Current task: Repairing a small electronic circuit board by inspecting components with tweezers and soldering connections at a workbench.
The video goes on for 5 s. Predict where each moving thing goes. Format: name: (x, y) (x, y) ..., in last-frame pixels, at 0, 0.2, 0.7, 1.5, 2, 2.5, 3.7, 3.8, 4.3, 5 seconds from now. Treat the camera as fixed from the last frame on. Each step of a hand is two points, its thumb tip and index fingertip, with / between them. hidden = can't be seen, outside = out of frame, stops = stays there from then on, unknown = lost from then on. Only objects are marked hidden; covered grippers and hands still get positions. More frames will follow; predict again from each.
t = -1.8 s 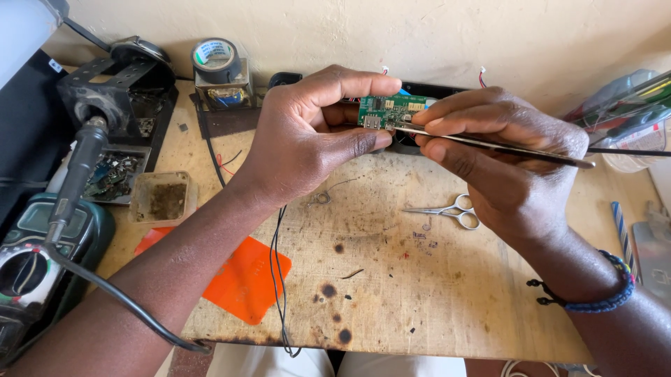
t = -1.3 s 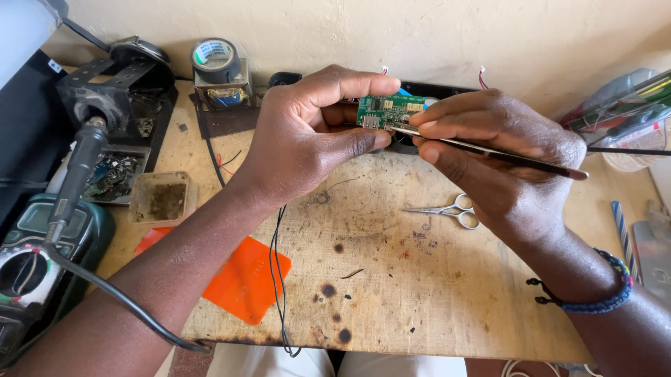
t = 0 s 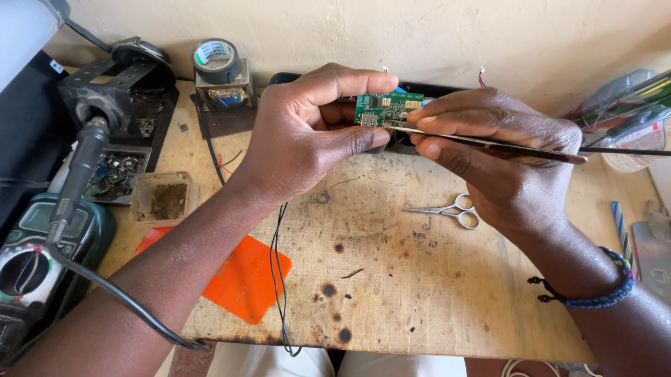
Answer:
small green circuit board: (388, 110) (388, 110) (388, 110) (390, 107) (386, 105) (375, 97) (383, 108) (383, 107) (380, 103) (387, 115)
long metal tweezers: (485, 142) (485, 142) (484, 144) (539, 111) (415, 205) (381, 233) stops
small silver scissors: (446, 212) (446, 212) (446, 212) (446, 212) (446, 212) (446, 212) (430, 212) (429, 219) (492, 102) (481, 97)
left hand: (386, 139)/(393, 84) (388, 140)/(392, 85) (386, 138)/(393, 83) (389, 135)/(392, 81) (381, 127)/(385, 78) (375, 122)/(378, 71) (381, 134)/(389, 87) (381, 132)/(389, 85) (378, 128)/(386, 78) (385, 142)/(391, 93)
right hand: (418, 140)/(422, 125) (417, 141)/(425, 124) (417, 139)/(421, 124) (480, 124)/(475, 103) (431, 229)/(416, 225) (457, 226)/(452, 201) (435, 239)/(440, 204) (424, 238)/(440, 217) (462, 151)/(477, 128) (468, 127)/(472, 82)

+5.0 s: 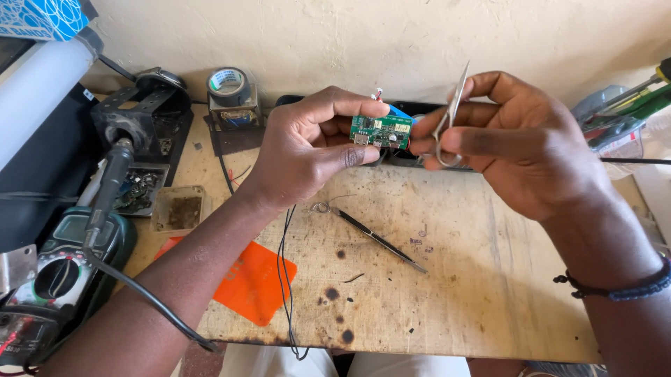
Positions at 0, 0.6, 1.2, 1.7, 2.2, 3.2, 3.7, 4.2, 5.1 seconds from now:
small green circuit board: (381, 132) (380, 140) (376, 148) (377, 150) (379, 150) (380, 152) (379, 151) stops
small silver scissors: (451, 117) (432, 186) (423, 185) (422, 185) (424, 186) (424, 186) (430, 187) (423, 172) (418, 175)
left hand: (380, 155)/(384, 113) (374, 157)/(388, 119) (366, 162)/(389, 130) (371, 165)/(392, 132) (373, 169)/(391, 134) (374, 168)/(394, 134) (376, 168)/(392, 133) (378, 160)/(386, 126) (380, 157)/(387, 136)
right hand: (452, 141)/(455, 102) (462, 215)/(421, 182) (448, 206)/(418, 181) (449, 201)/(419, 180) (453, 202)/(421, 180) (454, 199)/(421, 179) (460, 199)/(425, 177) (439, 191)/(428, 170) (432, 191)/(420, 171)

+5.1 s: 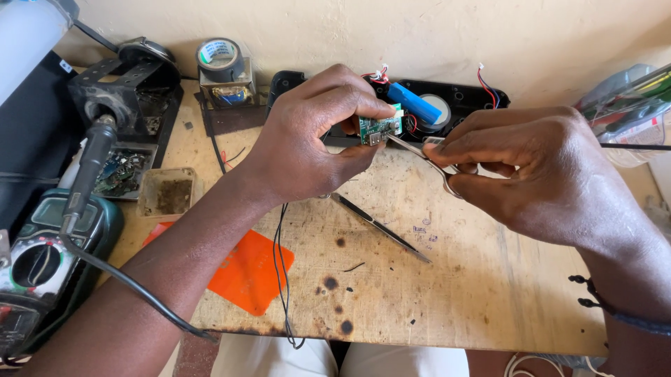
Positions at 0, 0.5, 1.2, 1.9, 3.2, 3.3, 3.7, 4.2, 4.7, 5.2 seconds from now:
small silver scissors: (428, 158) (426, 159) (432, 155) (451, 122) (434, 155) (433, 155) (434, 147) stops
left hand: (384, 138)/(393, 114) (380, 139)/(391, 118) (383, 139)/(391, 117) (384, 140)/(396, 98) (385, 146)/(396, 115) (388, 147)/(395, 115) (388, 145)/(393, 105) (389, 145)/(394, 107) (385, 147)/(396, 112) (385, 147)/(397, 112)
right hand: (440, 176)/(427, 154) (439, 174)/(429, 159) (446, 170)/(440, 161) (460, 151)/(454, 115) (448, 171)/(437, 156) (451, 173)/(438, 159) (452, 164)/(445, 152) (453, 159)/(447, 153) (452, 154)/(441, 159) (464, 149)/(444, 157)

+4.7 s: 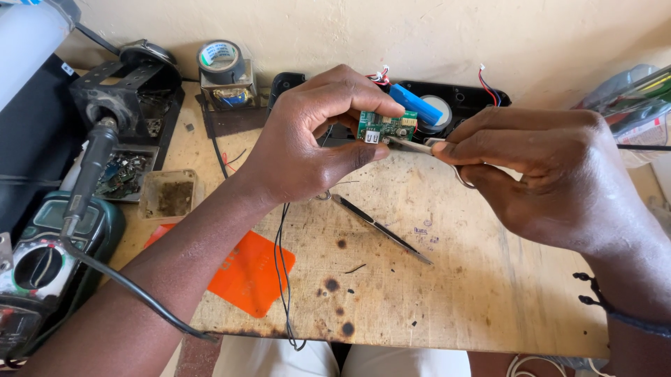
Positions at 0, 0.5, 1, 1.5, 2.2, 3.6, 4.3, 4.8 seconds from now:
small green circuit board: (387, 127) (388, 129) (390, 133) (386, 122) (385, 125) (374, 111) (390, 151) (391, 154)
long metal tweezers: (381, 228) (381, 228) (381, 228) (381, 228) (381, 228) hidden (493, 163) (496, 179)
small silver scissors: (433, 152) (434, 152) (429, 158) (448, 184) (430, 188) (431, 174) stops
left hand: (387, 150)/(399, 115) (387, 150)/(399, 115) (395, 156)/(405, 118) (379, 142)/(395, 108) (380, 150)/(394, 109) (370, 134)/(387, 94) (392, 174)/(412, 134) (390, 182)/(412, 136)
right hand: (455, 157)/(444, 162) (466, 151)/(446, 160) (475, 152)/(441, 165) (463, 186)/(454, 188) (455, 181)/(446, 195) (433, 212)/(430, 211) (416, 171)/(447, 165) (407, 176)/(439, 179)

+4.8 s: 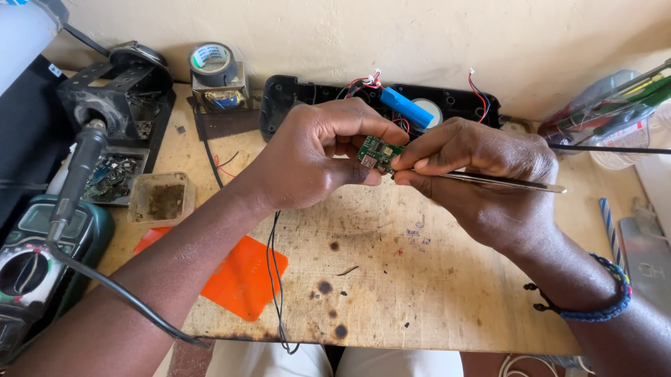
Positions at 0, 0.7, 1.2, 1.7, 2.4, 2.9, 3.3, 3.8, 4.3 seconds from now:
small green circuit board: (381, 155) (383, 147) (390, 133) stops
long metal tweezers: (482, 179) (486, 190) (503, 153) (504, 164) (491, 178) (491, 178) (489, 183) (491, 182) (500, 177)
left hand: (380, 182)/(401, 137) (388, 175)/(401, 126) (392, 164)/(398, 112) stops
right hand: (396, 176)/(427, 179) (402, 176)/(430, 180) (415, 154)/(437, 139) (411, 153)/(430, 140) (406, 159)/(434, 144) (405, 160)/(434, 144) (406, 154)/(431, 146) (407, 158)/(437, 146) (410, 157)/(442, 143)

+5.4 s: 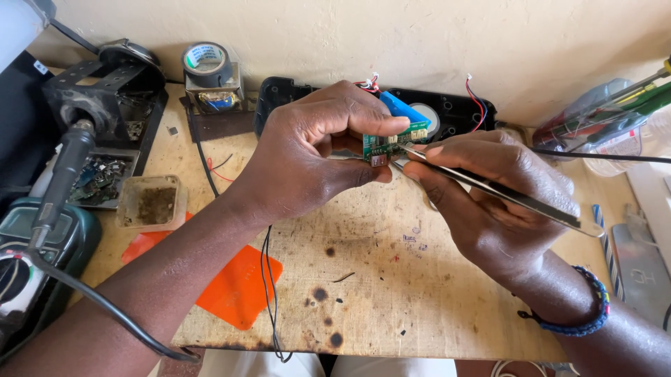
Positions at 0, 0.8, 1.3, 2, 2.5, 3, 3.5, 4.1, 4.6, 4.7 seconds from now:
small green circuit board: (394, 141) (394, 141) (394, 143) (395, 142) (398, 148) (397, 149) (396, 149) (383, 189) (367, 219) (365, 219)
long metal tweezers: (500, 191) (503, 189) (499, 190) (506, 189) (541, 166) (541, 164) (542, 164) (480, 113) (413, 200) (417, 203)
left hand: (394, 176)/(402, 129) (394, 175)/(401, 126) (392, 176)/(401, 127) (393, 179)/(401, 124) (397, 185)/(407, 127) (396, 186)/(405, 131) (395, 185)/(408, 132) (377, 213)/(398, 181) (354, 247)/(381, 217) (354, 247)/(381, 218)
right hand: (408, 169)/(440, 153) (413, 168)/(443, 153) (408, 168)/(440, 154) (413, 169)/(444, 154) (438, 148)/(472, 146) (452, 152)/(494, 140) (452, 152)/(487, 143) (442, 148)/(449, 123) (423, 212)/(441, 209) (423, 215)/(453, 213)

